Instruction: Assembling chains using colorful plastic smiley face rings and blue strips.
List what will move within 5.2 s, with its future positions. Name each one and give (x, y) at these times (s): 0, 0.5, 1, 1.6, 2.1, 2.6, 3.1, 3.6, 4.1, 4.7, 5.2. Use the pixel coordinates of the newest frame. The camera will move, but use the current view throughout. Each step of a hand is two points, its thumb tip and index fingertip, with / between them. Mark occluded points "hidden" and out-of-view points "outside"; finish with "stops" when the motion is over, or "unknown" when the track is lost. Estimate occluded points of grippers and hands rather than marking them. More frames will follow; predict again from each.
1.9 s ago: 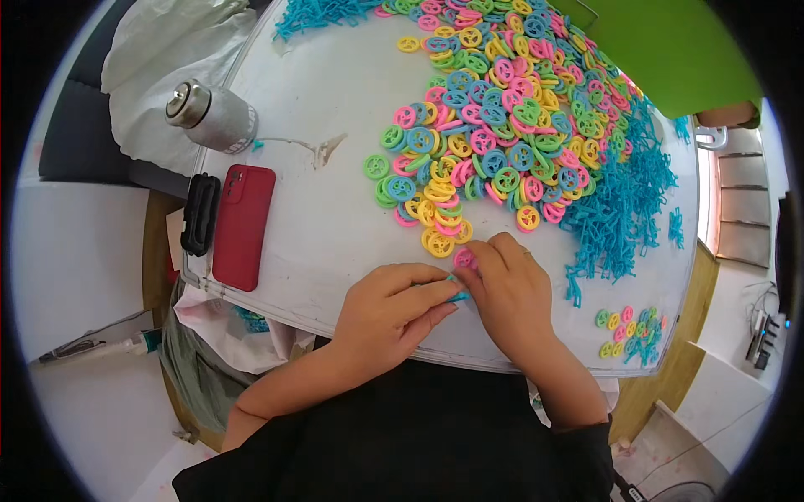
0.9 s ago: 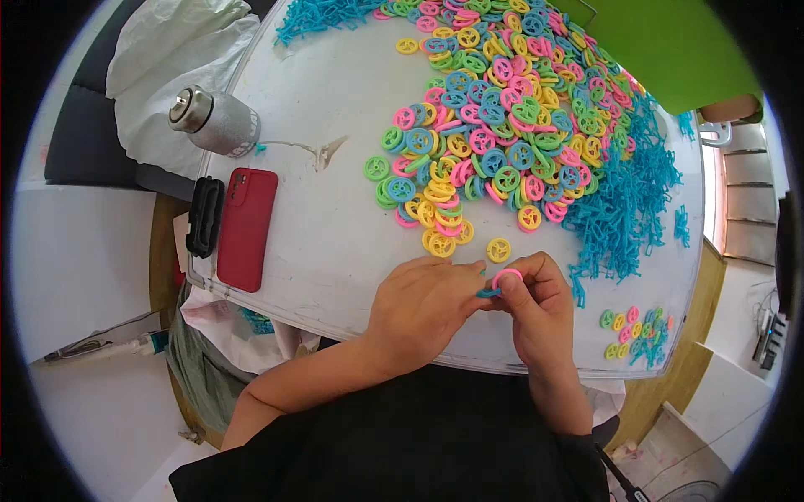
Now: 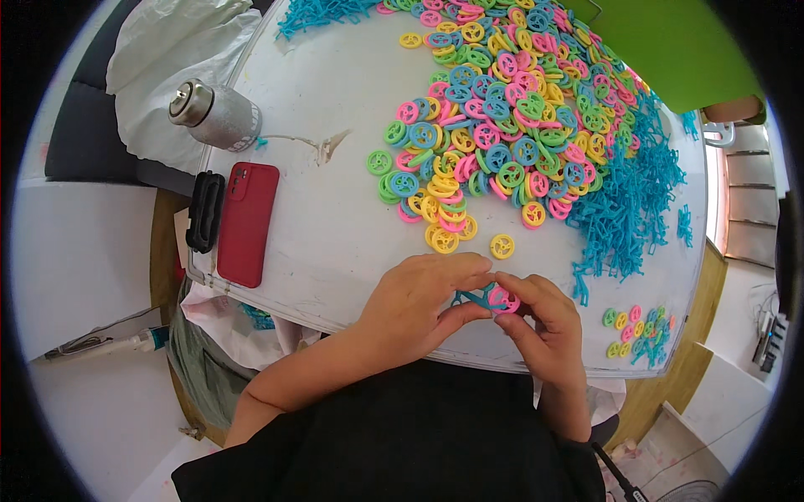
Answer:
blue plastic toy bike frame: (477, 299) (490, 301) (448, 295) (452, 287) (456, 304) (465, 285) (480, 287) (491, 296) (483, 299) (471, 312) (466, 308)
pink plastic wheel ring: (504, 299) (502, 299) (467, 290) (471, 295) (468, 316) (482, 302) (497, 304) (487, 312) (475, 320) (453, 339) (450, 325)
pink plastic wheel ring: hidden hidden hidden (479, 239) (487, 252) (495, 266) (503, 281) (507, 286) (500, 294) (485, 315) (486, 313)
left hand: (480, 317)/(488, 273) (482, 316)/(484, 286) (436, 310)/(452, 289) (443, 296)/(457, 276) (447, 310)/(461, 292) (459, 294)/(466, 270) (476, 298)/(480, 279) (474, 297)/(483, 282) (475, 307)/(476, 291) (473, 323)/(477, 306) (446, 295)/(448, 293)
right hand: (501, 316)/(496, 279) (505, 302)/(495, 280) (478, 243)/(482, 221) (504, 233)/(503, 213) (501, 274)/(492, 250) (518, 266)/(513, 244) (502, 280)/(503, 268) (507, 279)/(509, 266) (491, 314)/(492, 274) (577, 283)/(589, 257) (590, 311)/(600, 297)

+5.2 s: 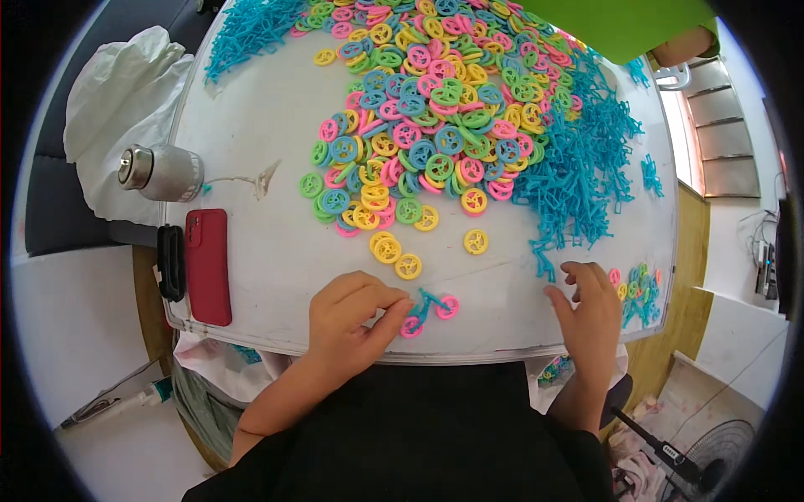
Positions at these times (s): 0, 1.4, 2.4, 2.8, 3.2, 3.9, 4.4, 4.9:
blue plastic toy bike frame: (543, 264) (397, 292) (419, 272) (428, 276) (432, 281) (424, 294) stops
yellow plastic wheel ring: (408, 266) (408, 266) (438, 281) (443, 281) (446, 280) (446, 291) stops
left hand: (400, 300)/(401, 297) (402, 327)/(402, 311) (420, 301)/(420, 280) (416, 297)/(417, 274) (418, 304)/(421, 278) (426, 312)/(419, 277) (420, 318)/(414, 281) (420, 313)/(412, 277)
right hand: (562, 286)/(570, 270) (507, 259)/(506, 241) (441, 279)/(443, 274) (450, 275)/(453, 274) (449, 272)/(448, 268) (446, 309)/(434, 274) stops

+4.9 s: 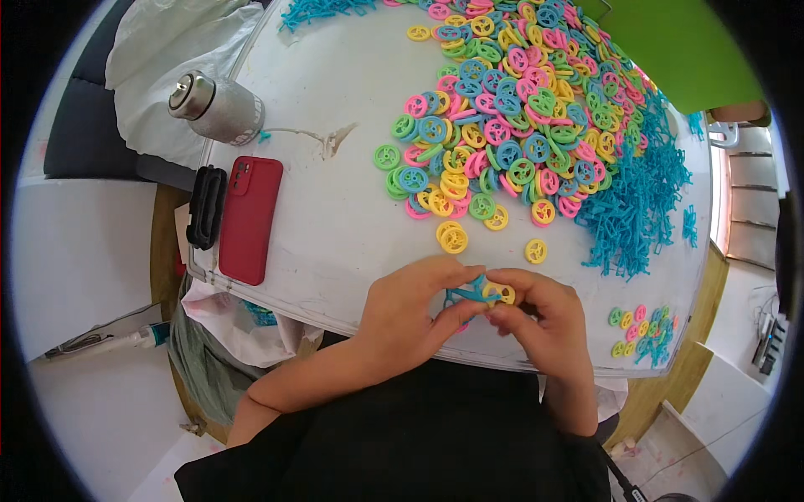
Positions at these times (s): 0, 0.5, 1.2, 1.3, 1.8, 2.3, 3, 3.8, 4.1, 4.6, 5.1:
blue plastic toy bike frame: (470, 292) (427, 286) (486, 288) (492, 287) (497, 281) (495, 293) (501, 306) (497, 344) stops
yellow plastic wheel ring: (499, 294) (454, 289) (502, 301) (509, 303) hidden hidden hidden (517, 350) stops
yellow plastic wheel ring: hidden hidden (508, 279) (515, 282) (513, 268) (506, 286) (508, 302) (502, 325) stops
blue plastic toy bike frame: hidden hidden hidden hidden hidden hidden hidden hidden hidden (614, 267) (467, 343)
yellow plastic wheel ring: hidden hidden hidden hidden hidden hidden hidden (434, 314) (434, 314) (434, 314) (453, 307)
left hand: (471, 310)/(472, 273) (412, 295)/(432, 277) (475, 291)/(483, 269) (483, 293)/(490, 274) (481, 290)/(490, 280) (478, 300)/(478, 285) (483, 308)/(493, 293) (418, 310)/(428, 286) (434, 297)/(444, 284) (436, 294)/(445, 282) (446, 343)/(465, 311)
right hand: (491, 311)/(491, 275) (480, 243)/(476, 207) (510, 282)/(506, 270) (516, 284)/(515, 277) (511, 273)/(510, 259) (498, 308)/(504, 264) (512, 311)/(508, 280) (579, 288)/(589, 276) (597, 261)/(611, 254) (623, 283)/(622, 261) (478, 349)/(478, 320)

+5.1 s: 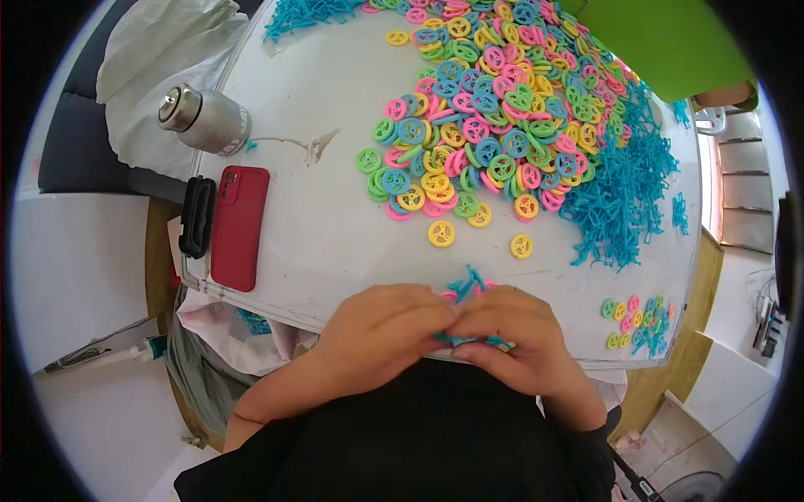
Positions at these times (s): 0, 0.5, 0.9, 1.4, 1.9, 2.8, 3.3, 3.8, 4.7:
blue plastic toy bike frame: (455, 339) (375, 259) (453, 284) (471, 284) (463, 291) (470, 312) (444, 279) (468, 284) (480, 286)
yellow plastic wheel ring: (439, 303) (458, 294) (476, 284) (489, 276) (486, 286) (492, 295) (469, 294) (485, 306) hidden
yellow plastic wheel ring: (479, 213) (479, 213) (479, 213) (479, 213) (479, 213) (479, 213) (480, 216) (494, 272) (491, 281)
left hand: (435, 340)/(450, 307) (370, 274)/(374, 249) (439, 302)/(447, 276) (455, 301)/(466, 273) (464, 310)/(467, 273) (447, 342)/(460, 311) (431, 282)/(438, 258) (459, 284)/(465, 263) (463, 292)/(465, 278)
right hand: (466, 344)/(463, 315) (433, 320)/(416, 297) (477, 289)/(478, 273) (488, 272)/(491, 271) (488, 285)/(485, 254) (500, 290)/(485, 275) (483, 233)/(486, 210) (500, 270)/(495, 262) (484, 299)/(490, 255)

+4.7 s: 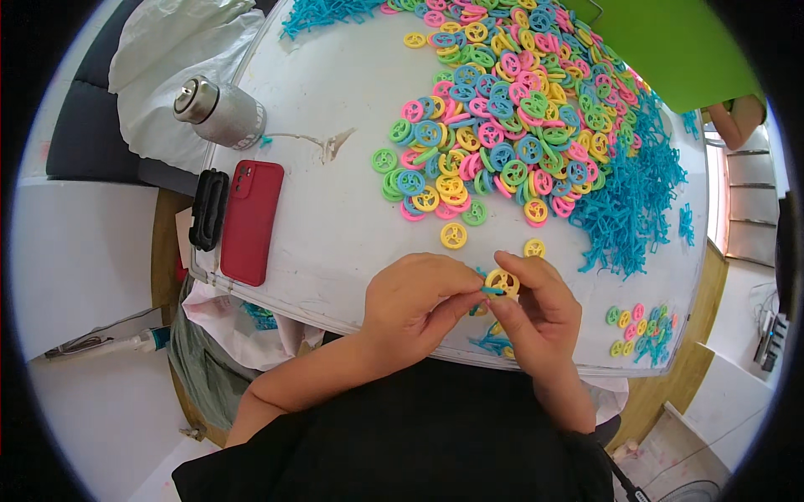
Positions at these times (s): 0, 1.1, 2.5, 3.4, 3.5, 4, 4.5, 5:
blue plastic toy bike frame: (490, 290) (473, 300) hidden hidden hidden hidden hidden hidden
yellow plastic wheel ring: (501, 285) (485, 310) hidden (483, 310) stops
blue plastic toy bike frame: hidden hidden (499, 337) (462, 270) (475, 270) (474, 279) (477, 287) (478, 290)
yellow plastic wheel ring: (535, 211) (535, 211) (535, 211) (556, 239) (525, 275) (511, 272) (505, 285) (505, 290)
left hand: (473, 295)/(476, 282) (469, 305)/(475, 288) (482, 346)/(506, 317) (460, 278)/(464, 256) (470, 282)/(477, 258) (477, 293)/(489, 276) (478, 304)/(473, 250) (483, 305)/(482, 268)
right hand: (493, 303)/(500, 259) (601, 284)/(608, 273) (501, 345)/(508, 330) (551, 252)/(549, 241) (530, 275)/(526, 265) (515, 266)/(512, 266) (499, 303)/(501, 261) (507, 293)/(496, 264)

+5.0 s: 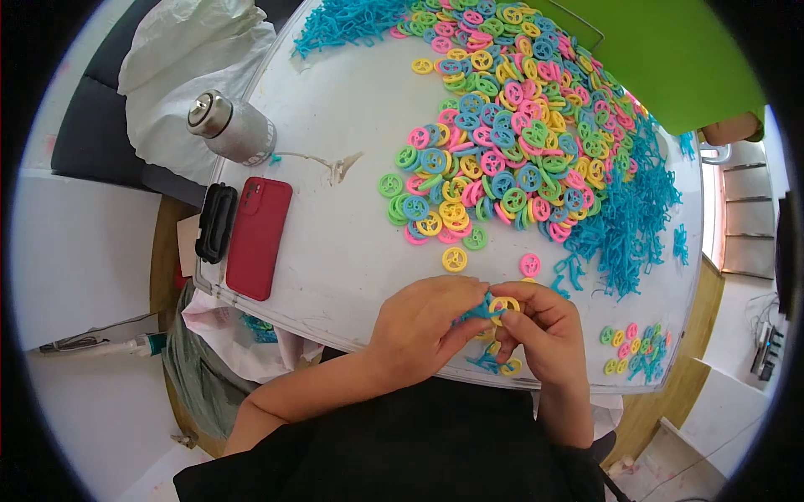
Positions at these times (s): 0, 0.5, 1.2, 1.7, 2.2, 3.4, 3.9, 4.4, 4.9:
blue plastic toy bike frame: (479, 310) (449, 272) (480, 264) (507, 277) (522, 279) (481, 310) (480, 318) stops
yellow plastic wheel ring: (504, 310) (466, 273) (475, 280) (516, 310) (529, 292) hidden (468, 335) stops
yellow plastic wheel ring: hidden hidden (509, 268) (530, 281) (532, 267) (508, 312) (504, 320) stops
blue plastic toy bike frame: hidden hidden hidden hidden hidden (572, 268) (572, 268) (590, 270) (494, 248)
left hand: (482, 324)/(482, 289) (434, 283)/(447, 261) (470, 267)/(475, 249) (500, 284)/(506, 264) (506, 294)/(509, 275) (497, 316)/(502, 303) (484, 271)/(490, 265) (484, 265)/(494, 250) (474, 261)/(488, 234)
right hand: (505, 313)/(495, 285) (483, 229)/(477, 206) (514, 279)/(515, 265) (541, 275)/(542, 278) (540, 260)/(535, 259) (599, 282)/(609, 255) (598, 291)/(604, 278) (596, 296)/(601, 286) (551, 240)/(553, 216)

